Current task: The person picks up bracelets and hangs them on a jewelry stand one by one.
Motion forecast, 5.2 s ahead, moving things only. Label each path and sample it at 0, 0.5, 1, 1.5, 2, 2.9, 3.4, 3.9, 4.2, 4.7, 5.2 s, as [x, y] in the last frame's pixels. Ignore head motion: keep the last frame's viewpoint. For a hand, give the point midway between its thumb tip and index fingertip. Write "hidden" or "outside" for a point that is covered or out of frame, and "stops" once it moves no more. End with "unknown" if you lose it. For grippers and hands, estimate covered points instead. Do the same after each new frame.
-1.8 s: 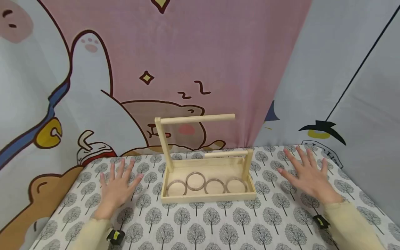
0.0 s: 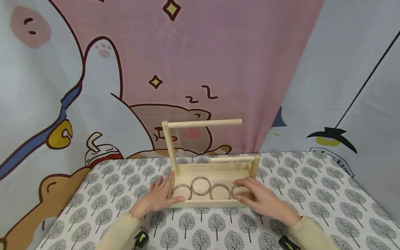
translucent pale pink bangle: [201, 186] [201, 186] [201, 186] [201, 186] [200, 186] [200, 186] [199, 183] [194, 183] [194, 182] [195, 179] [207, 170]
right hand: [240, 191] [225, 190] [214, 187] [205, 186] [199, 184] [199, 184] [198, 180] [193, 181] [192, 181] [192, 178] [206, 166]

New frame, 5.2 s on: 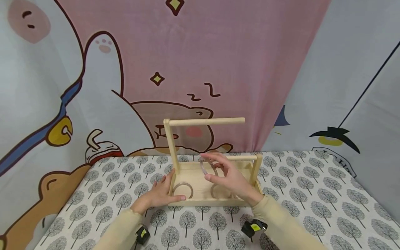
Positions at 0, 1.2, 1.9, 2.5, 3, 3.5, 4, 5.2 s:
translucent pale pink bangle: [209, 169] [242, 154] [247, 150] [251, 137] [245, 126] [231, 120] [223, 117] [196, 128]
right hand: [208, 165] [242, 149] [248, 144] [255, 129] [249, 118] [236, 118] [227, 115] [199, 126]

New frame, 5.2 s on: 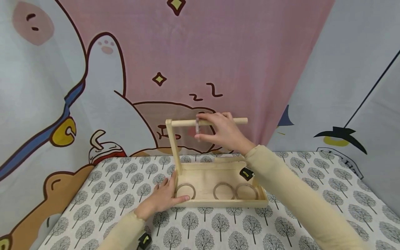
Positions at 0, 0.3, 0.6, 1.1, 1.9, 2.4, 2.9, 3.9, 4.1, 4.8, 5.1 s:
right hand: [201, 127] [198, 127] [197, 127] [204, 129] [224, 128] [236, 135] [235, 157] [227, 184] [225, 189] stops

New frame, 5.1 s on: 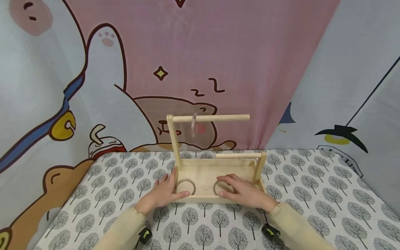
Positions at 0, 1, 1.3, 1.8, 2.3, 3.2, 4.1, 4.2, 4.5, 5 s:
translucent pale pink bangle: [223, 189] [216, 187] [215, 187] [212, 186] [210, 185] [205, 184] [203, 180] [202, 179] [202, 176] [205, 172]
right hand: [223, 186] [213, 184] [214, 184] [210, 185] [206, 183] [205, 179] [202, 179] [201, 179] [201, 175] [205, 170]

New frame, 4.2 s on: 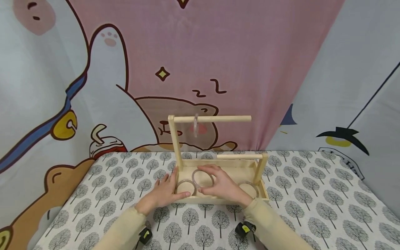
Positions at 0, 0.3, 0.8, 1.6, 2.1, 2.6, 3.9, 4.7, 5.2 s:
translucent pale pink bangle: [203, 180] [203, 177] [206, 172] [222, 168] [226, 162] [236, 159] [258, 150] [261, 142] [258, 135]
right hand: [202, 179] [202, 176] [205, 171] [223, 166] [227, 161] [236, 157] [259, 147] [264, 136] [264, 129]

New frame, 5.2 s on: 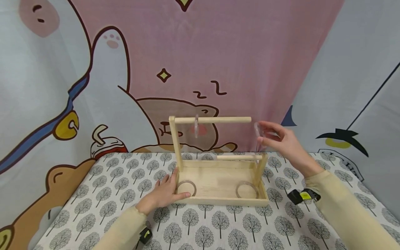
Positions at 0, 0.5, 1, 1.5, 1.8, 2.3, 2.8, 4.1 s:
translucent pale pink bangle: [258, 136] [258, 129] [250, 126] [241, 123] [237, 121] [231, 120] [225, 121] [224, 126]
right hand: [264, 130] [262, 124] [255, 121] [246, 120] [242, 118] [236, 117] [229, 118] [242, 123]

